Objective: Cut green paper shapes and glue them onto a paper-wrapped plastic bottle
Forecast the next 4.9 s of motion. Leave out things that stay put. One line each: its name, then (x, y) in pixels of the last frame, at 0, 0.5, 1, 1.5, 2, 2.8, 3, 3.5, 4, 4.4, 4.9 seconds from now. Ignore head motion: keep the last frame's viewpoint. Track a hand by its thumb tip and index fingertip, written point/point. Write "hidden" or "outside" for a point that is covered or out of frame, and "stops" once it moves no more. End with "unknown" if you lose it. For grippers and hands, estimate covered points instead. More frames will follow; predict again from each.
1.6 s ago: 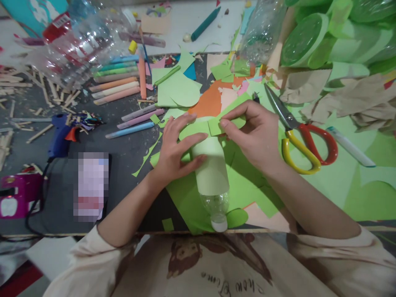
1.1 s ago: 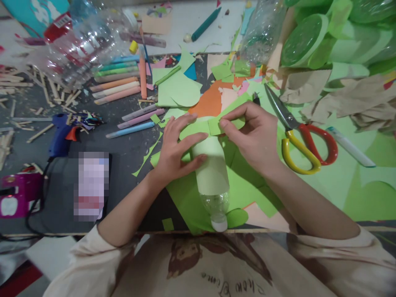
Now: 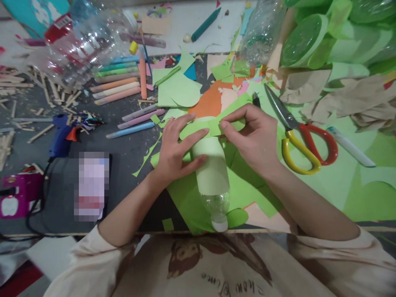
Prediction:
rounded green paper strip: (226, 118) (227, 118) (226, 122) (225, 123) (224, 123) (223, 123) (222, 123) (222, 122) (220, 123) stops
right hand: (218, 123)/(224, 127) (218, 123)/(225, 128) (238, 129)/(227, 117) (216, 150)/(206, 129) (217, 152)/(208, 125) (216, 154)/(207, 124) (217, 152)/(209, 126) (220, 146)/(211, 129) (216, 150)/(208, 128) (215, 151)/(205, 128) (217, 154)/(206, 135)

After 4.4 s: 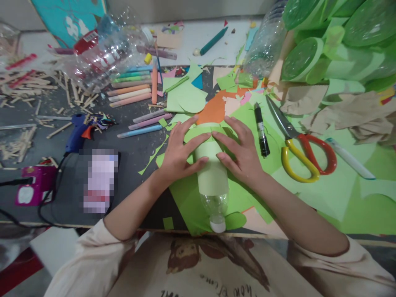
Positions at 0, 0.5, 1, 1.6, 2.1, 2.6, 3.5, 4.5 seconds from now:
blue hot glue gun: (79, 130) (79, 130) (79, 130) (79, 130) (80, 126) (46, 102) (163, 98) (166, 98)
left hand: (206, 163)/(213, 135) (206, 162)/(210, 135) (206, 161)/(211, 134) (158, 129)/(161, 134) (93, 138)/(75, 137) (74, 122)/(47, 108) (159, 131)/(145, 101) (164, 133)/(145, 106)
right hand: (217, 155)/(209, 133) (219, 157)/(210, 139) (223, 158)/(219, 148) (212, 201)/(199, 184) (207, 206)/(197, 181) (207, 203)/(198, 175) (208, 203)/(198, 175) (203, 204)/(197, 176)

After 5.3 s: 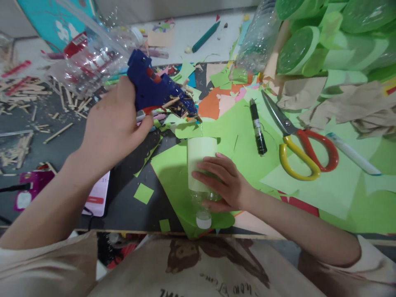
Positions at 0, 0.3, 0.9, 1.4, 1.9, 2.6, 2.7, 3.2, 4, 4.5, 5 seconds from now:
paper-wrapped plastic bottle: (202, 170) (202, 169) (205, 170) (211, 168) (214, 167) (212, 168) (212, 168) (212, 167) (206, 172) (206, 170) (203, 169)
blue hot glue gun: (155, 88) (154, 88) (99, 117) (67, 134) (64, 139) stops
rounded green paper strip: hidden hidden hidden hidden hidden hidden hidden hidden (203, 157) (227, 162) (222, 166)
right hand: (202, 205)/(191, 178) (203, 204)/(192, 177) (206, 196)/(197, 178) (216, 179)/(209, 165) (220, 173)/(212, 162) (220, 175)/(209, 161) (220, 176)/(208, 161) (218, 176)/(206, 162) (214, 186)/(207, 159) (224, 161)/(227, 164) (219, 159)/(223, 166)

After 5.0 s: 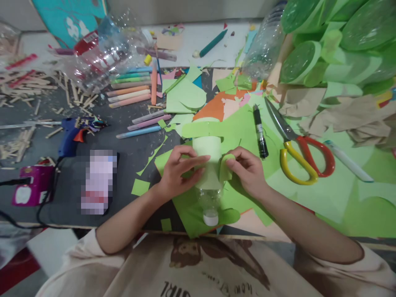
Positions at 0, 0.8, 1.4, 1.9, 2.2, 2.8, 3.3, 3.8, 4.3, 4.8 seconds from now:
rounded green paper strip: (226, 167) (242, 111) (229, 122) (228, 123) (227, 123) (227, 123) (227, 123) (230, 122) (229, 122) (220, 123)
left hand: (200, 166)/(208, 158) (204, 173)/(219, 160) stops
right hand: (225, 160)/(227, 167) (228, 107)/(239, 94) (225, 115)/(236, 118) (222, 116)/(233, 119) (219, 117)/(232, 120) (223, 117)/(231, 121) (223, 116)/(222, 117) (223, 118)/(212, 106) (221, 118)/(210, 106) (216, 133)/(209, 115)

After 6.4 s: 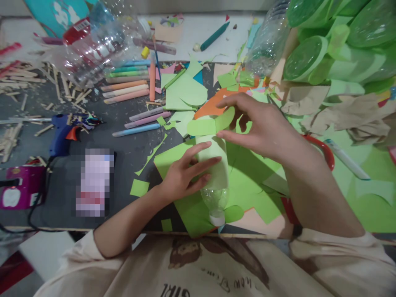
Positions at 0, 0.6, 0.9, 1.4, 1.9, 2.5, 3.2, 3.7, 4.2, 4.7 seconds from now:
rounded green paper strip: (225, 120) (214, 124) (214, 124) (227, 120) (230, 125) (227, 123) (230, 120) (227, 120) stops
right hand: (219, 134)/(212, 114) (236, 126)/(211, 102) (230, 122)/(207, 103) (225, 131)/(203, 101) (229, 136)/(217, 114) (226, 137)/(216, 116) (219, 134)/(214, 121) (218, 135)/(211, 120) (215, 135)/(207, 122) (218, 134)/(212, 122)

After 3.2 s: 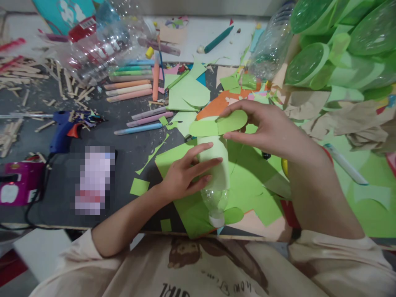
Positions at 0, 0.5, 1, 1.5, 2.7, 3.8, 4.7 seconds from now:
right hand: (221, 135)/(217, 122) (220, 136)/(214, 121) (218, 136)/(209, 123) (220, 135)/(214, 123) (223, 134)/(218, 122) (227, 135)/(218, 134) (226, 133)/(217, 136)

